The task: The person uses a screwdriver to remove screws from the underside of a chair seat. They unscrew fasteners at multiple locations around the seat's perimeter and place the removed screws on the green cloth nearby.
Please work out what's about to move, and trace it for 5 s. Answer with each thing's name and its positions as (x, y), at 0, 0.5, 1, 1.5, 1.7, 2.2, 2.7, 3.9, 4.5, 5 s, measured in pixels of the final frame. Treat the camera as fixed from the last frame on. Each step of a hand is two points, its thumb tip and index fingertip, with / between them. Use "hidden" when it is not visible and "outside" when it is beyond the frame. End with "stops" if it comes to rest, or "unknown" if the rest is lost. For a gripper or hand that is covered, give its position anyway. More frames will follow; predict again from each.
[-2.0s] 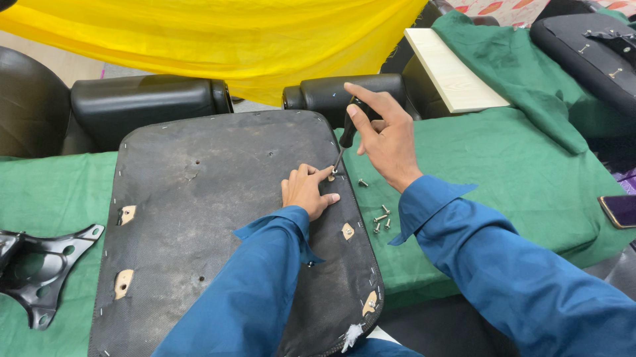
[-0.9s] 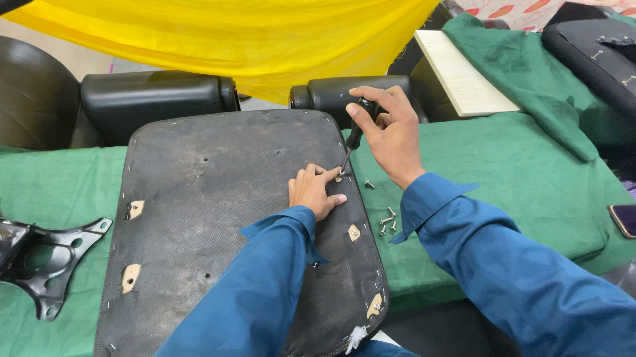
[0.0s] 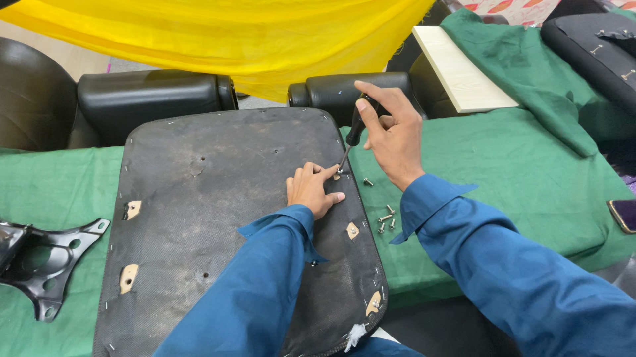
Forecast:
left hand: (343, 198)/(336, 168) (343, 198)/(337, 167) (343, 197)/(337, 167) (343, 197)/(338, 168) (344, 198)/(338, 167) (343, 199)/(337, 168) (343, 198)/(337, 168) (300, 211)/(280, 176) (284, 216)/(263, 181) (285, 215)/(264, 181)

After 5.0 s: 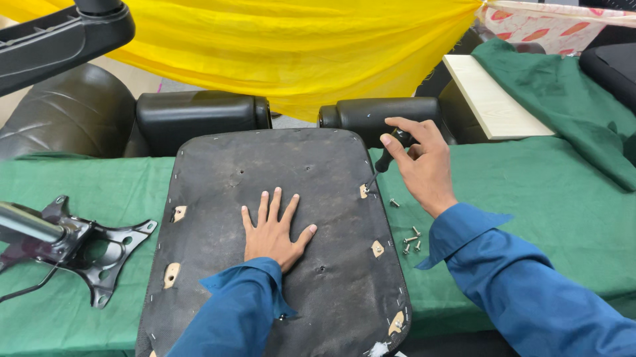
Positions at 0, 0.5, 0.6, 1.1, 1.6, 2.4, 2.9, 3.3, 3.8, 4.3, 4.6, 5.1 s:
right hand: (386, 139)/(388, 118) (385, 142)/(387, 116) (389, 138)/(385, 112) (382, 135)/(385, 104) (387, 140)/(388, 118) (395, 140)/(394, 116) (392, 141)/(393, 119) (390, 139)/(389, 118) (384, 135)/(387, 117) (388, 134)/(389, 118) (403, 132)/(397, 111) (400, 132)/(396, 111)

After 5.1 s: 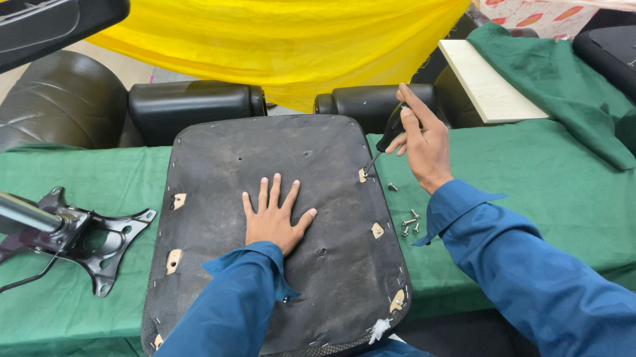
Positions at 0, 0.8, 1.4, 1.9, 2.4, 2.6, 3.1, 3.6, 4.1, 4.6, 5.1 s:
right hand: (403, 113)/(399, 93) (394, 115)/(401, 92) (405, 113)/(401, 91) (408, 111)/(399, 89) (401, 111)/(396, 89) (389, 118)/(388, 99) (383, 114)/(383, 99) (381, 116)/(383, 99) (380, 115)/(383, 97) (378, 111)/(376, 94) (387, 115)/(381, 97)

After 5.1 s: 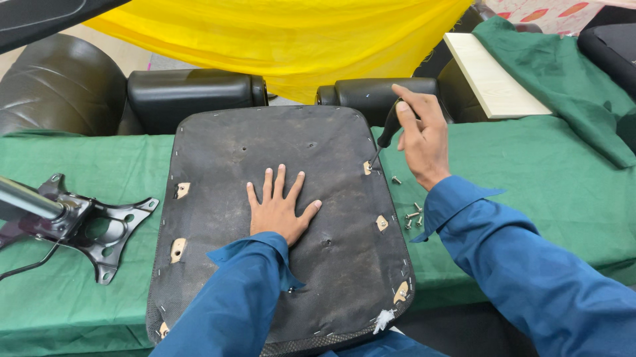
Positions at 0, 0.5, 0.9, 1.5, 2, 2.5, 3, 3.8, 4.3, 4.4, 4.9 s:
right hand: (398, 106)/(392, 87) (402, 106)/(396, 86) (396, 105)/(397, 91) (409, 105)/(405, 90) (410, 109)/(405, 88) (410, 108)/(401, 91) (406, 108)/(402, 92) (402, 107)/(403, 93) (395, 111)/(398, 91) (398, 107)/(397, 89) (394, 104)/(396, 90)

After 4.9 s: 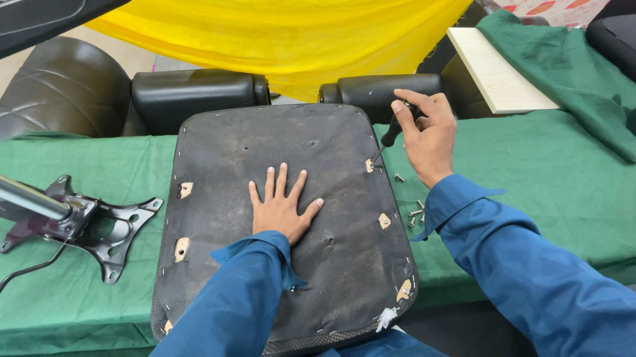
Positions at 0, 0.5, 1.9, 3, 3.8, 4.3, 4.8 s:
black-handled screwdriver: (392, 134) (394, 138) (430, 157) (445, 195) (445, 195) (445, 195) (439, 201)
silver screw: (415, 212) (415, 212) (415, 212) (417, 214) (363, 181) (326, 189) (217, 214)
right hand: (395, 103)/(396, 89) (396, 107)/(402, 91) (468, 136)/(466, 141) (412, 212)/(416, 207) (368, 175)/(362, 173) (412, 179)/(421, 164) (442, 202)/(448, 189)

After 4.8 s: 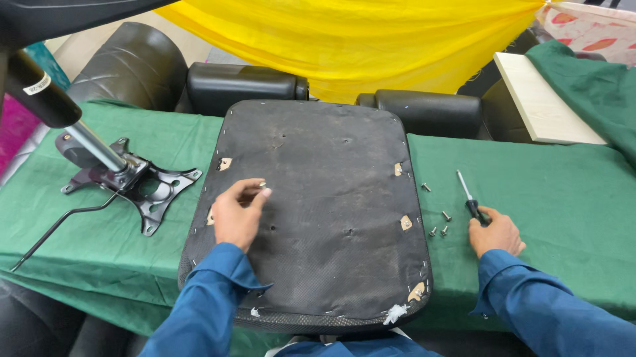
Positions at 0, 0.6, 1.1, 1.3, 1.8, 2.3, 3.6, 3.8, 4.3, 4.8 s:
black-handled screwdriver: (472, 205) (289, 203) (171, 242) (160, 244) (152, 239) (119, 254) (118, 259) (118, 257) (121, 255) (124, 253)
silver screw: (263, 185) (183, 252) (175, 263) (178, 265) (184, 270) (180, 268) stops
left hand: (265, 192)/(260, 182) (188, 258)/(180, 251) (180, 266)/(176, 258) (183, 268)/(176, 257) (189, 274)/(186, 264) (185, 271)/(179, 265) (188, 273)/(182, 265) (191, 269)/(183, 267) (186, 266)/(181, 262) (184, 267)/(180, 263)
right hand: (474, 217)/(482, 204) (339, 162)/(352, 135) (246, 187)/(244, 149) (234, 192)/(230, 155) (206, 195)/(198, 150) (157, 218)/(139, 176) (132, 242)/(104, 205) (134, 242)/(106, 206) (133, 248)/(97, 205) (115, 238)/(89, 212)

